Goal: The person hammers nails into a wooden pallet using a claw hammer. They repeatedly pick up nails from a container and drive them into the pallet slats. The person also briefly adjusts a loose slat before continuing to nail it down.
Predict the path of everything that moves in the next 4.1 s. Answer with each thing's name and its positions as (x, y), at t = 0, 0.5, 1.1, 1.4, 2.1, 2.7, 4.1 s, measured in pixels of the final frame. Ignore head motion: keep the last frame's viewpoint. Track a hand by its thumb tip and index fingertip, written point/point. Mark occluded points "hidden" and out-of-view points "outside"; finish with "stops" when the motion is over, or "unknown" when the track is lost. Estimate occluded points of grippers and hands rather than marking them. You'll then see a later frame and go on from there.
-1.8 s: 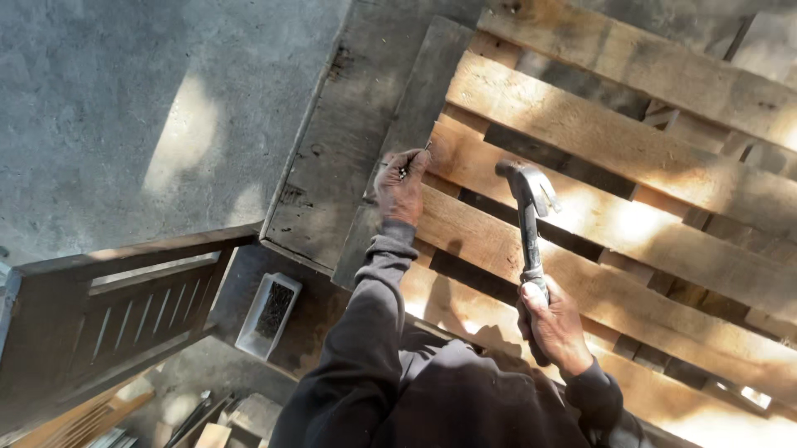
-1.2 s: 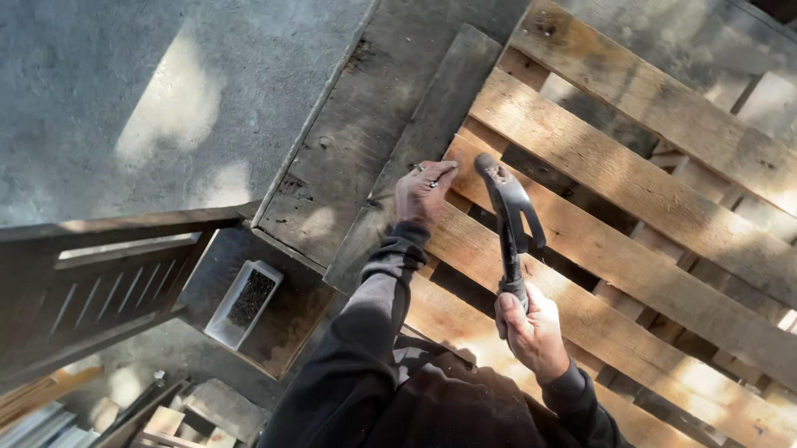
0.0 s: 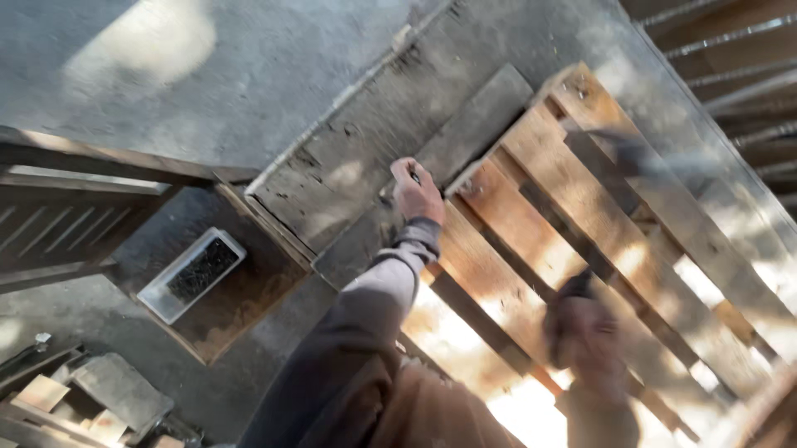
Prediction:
claw hammer: (598, 212) (571, 228) (508, 247) (733, 322) (474, 314) (450, 324) (501, 345)
handful of nails: (415, 175) (411, 174) (412, 170) (405, 176) (398, 233) (416, 215) (422, 213)
left hand: (416, 163)/(411, 160) (416, 159)/(412, 160) (420, 159)/(413, 164) (398, 147)/(406, 154) (393, 218)/(399, 217) (436, 221)/(437, 216) (443, 217)/(446, 212)
right hand: (593, 321)/(568, 313) (565, 301)/(545, 307) (514, 276)/(509, 289) (650, 332)/(612, 296) (468, 358)/(457, 362) (433, 368)/(421, 378) (477, 383)/(460, 391)

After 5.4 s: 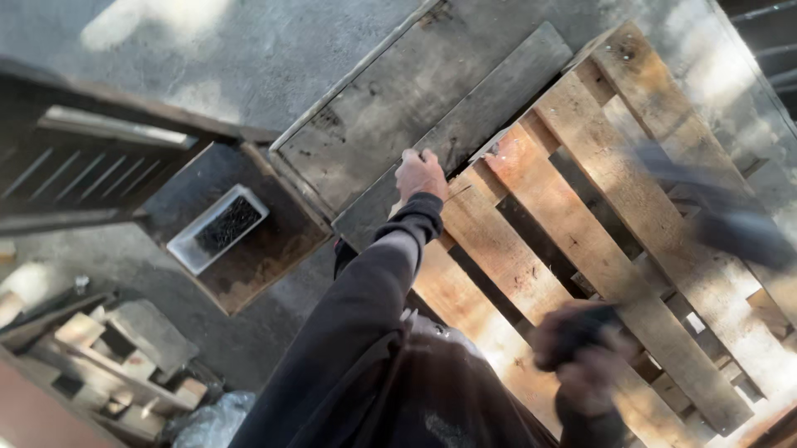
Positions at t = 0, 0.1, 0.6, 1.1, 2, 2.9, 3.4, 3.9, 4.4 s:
claw hammer: (660, 274) (730, 422) (755, 370) (521, 278) (452, 309) (473, 289) (456, 303) (462, 297) (481, 294)
handful of nails: (420, 159) (418, 156) (417, 157) (415, 158) (416, 216) (395, 306) (399, 214) (417, 217) (417, 213)
left hand: (426, 148)/(420, 158) (425, 146)/(418, 155) (419, 138)/(419, 150) (424, 142)/(426, 146) (421, 192)/(426, 198) (402, 316)/(408, 316) (420, 218)/(416, 213) (439, 222)/(441, 213) (430, 201)/(430, 189)
right hand: (575, 363)/(560, 330) (673, 406)/(653, 358) (723, 392)/(686, 373) (506, 330)/(499, 336) (424, 343)/(408, 349) (411, 324)/(422, 321) (421, 346)/(433, 346) (441, 341)/(437, 349) (464, 344)/(456, 340)

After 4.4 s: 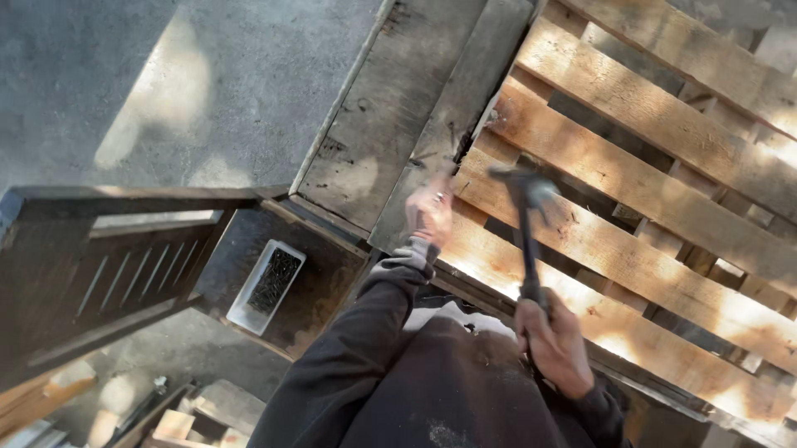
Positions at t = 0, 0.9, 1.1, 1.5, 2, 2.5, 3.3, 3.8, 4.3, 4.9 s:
claw hammer: (528, 246) (516, 231) (627, 203) (519, 247) (504, 325) (500, 327) (479, 312) (642, 438) (500, 329) (490, 317)
handful of nails: (438, 197) (416, 187) (411, 191) (418, 209) (436, 246) (447, 234) (441, 241) (426, 233) (437, 231) (442, 236)
left hand: (446, 180)/(443, 170) (419, 178)/(405, 171) (419, 183)/(414, 184) (412, 186)/(415, 188) (458, 251)/(458, 247) (463, 240)/(463, 232) (459, 243)/(462, 235) (451, 238)/(439, 230) (456, 236)/(445, 229) (461, 240)/(460, 231)
right hand: (529, 299)/(520, 300) (550, 272)/(549, 278) (579, 293)/(571, 281) (517, 304)/(513, 317) (484, 369)/(475, 379) (485, 374)/(477, 377) (468, 362)/(466, 369) outside/(533, 421) (484, 367)/(476, 374) (475, 357)/(473, 365)

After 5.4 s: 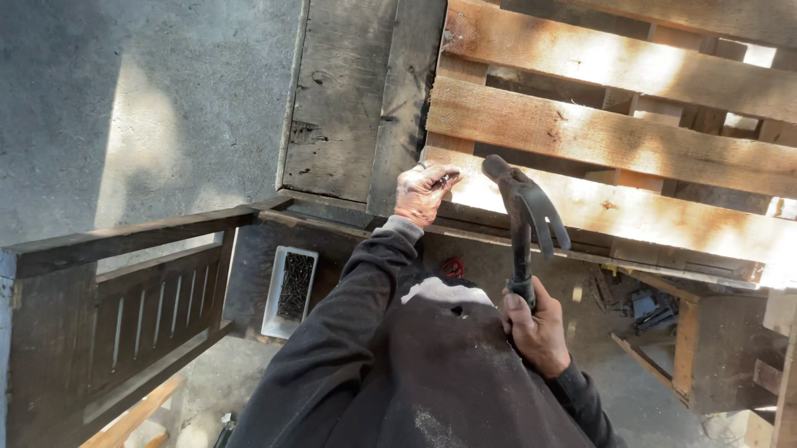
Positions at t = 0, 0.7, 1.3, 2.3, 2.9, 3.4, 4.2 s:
claw hammer: (521, 239) (523, 210) (796, 289) (512, 222) (511, 201) (515, 180) (494, 158)
handful of nails: (440, 182) (393, 144) (388, 146) (392, 174) (408, 190) (399, 179) (409, 172)
left hand: (459, 179)/(456, 169) (395, 132)/(389, 136) (389, 137)/(386, 141) (388, 169)/(398, 151) (408, 182)/(405, 183) (404, 161)/(406, 159) (416, 154)/(409, 150)
right hand: (508, 290)/(505, 294) (538, 273)/(528, 280) (701, 291)/(668, 283) (512, 274)/(510, 284) (537, 245)/(543, 246) (551, 216)/(558, 225) (540, 191)/(545, 191)

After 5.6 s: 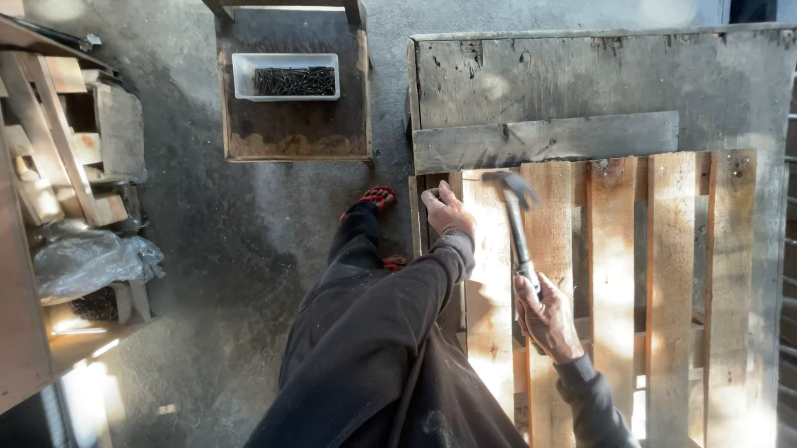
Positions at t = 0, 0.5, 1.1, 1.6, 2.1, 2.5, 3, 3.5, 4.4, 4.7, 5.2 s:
claw hammer: (519, 236) (512, 232) (557, 226) (549, 342) (453, 352) (442, 357) outside outside (549, 428) (557, 425) (580, 433)
handful of nails: (437, 195) (436, 198) (443, 202) (425, 183) (347, 184) (415, 275) (478, 381) (551, 404) (624, 376) (642, 364) (653, 369)
left hand: (441, 177)/(443, 191) (441, 176)/(443, 189) (451, 180)/(451, 191) (446, 176)/(441, 187) (365, 194)/(354, 201) (429, 269)/(444, 276) (493, 375)/(491, 381) (562, 402)/(558, 396) (644, 368)/(635, 375) (662, 363)/(651, 371) (668, 392)/(672, 388)
right hand: (542, 291)/(533, 290) (541, 285)/(531, 284) (532, 281)/(519, 290) (493, 370)/(475, 369) (413, 353)/(395, 356) (404, 361)/(386, 352) outside outside (519, 442)/(504, 442) (532, 436)/(516, 430) (549, 447)/(527, 441)

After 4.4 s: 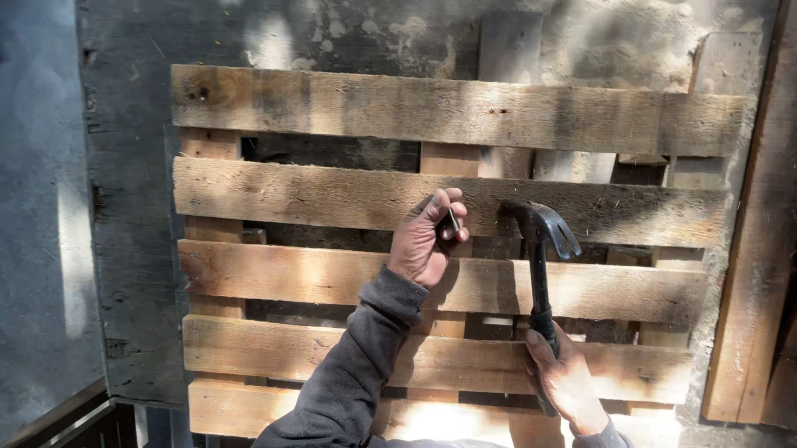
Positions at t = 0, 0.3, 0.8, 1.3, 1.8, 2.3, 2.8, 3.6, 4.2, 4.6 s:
claw hammer: (538, 276) (525, 280) (539, 260) (563, 247) (615, 219) (590, 220) (538, 244) (499, 270) (596, 243) (498, 283)
handful of nails: (447, 221) (428, 204) (435, 194) (445, 178) (384, 138) (385, 130) (393, 201) (422, 211) (367, 206) (375, 203)
left hand: (438, 196)/(455, 196) (428, 178)/(443, 187) (470, 179)/(466, 168) (464, 168)/(466, 153) (379, 118)/(368, 94) (382, 118)/(385, 120) (418, 195)/(418, 184) (439, 209)/(439, 194) (371, 195)/(367, 184) (380, 193)/(375, 177)
right hand: (532, 337)/(531, 347) (516, 337)/(514, 339) (530, 327)/(529, 332) (568, 339)/(556, 323) (593, 322)/(580, 318) (574, 317)/(571, 312) (535, 326)/(529, 324) (513, 331)/(513, 326) (591, 387)/(574, 339) (517, 340)/(514, 332)

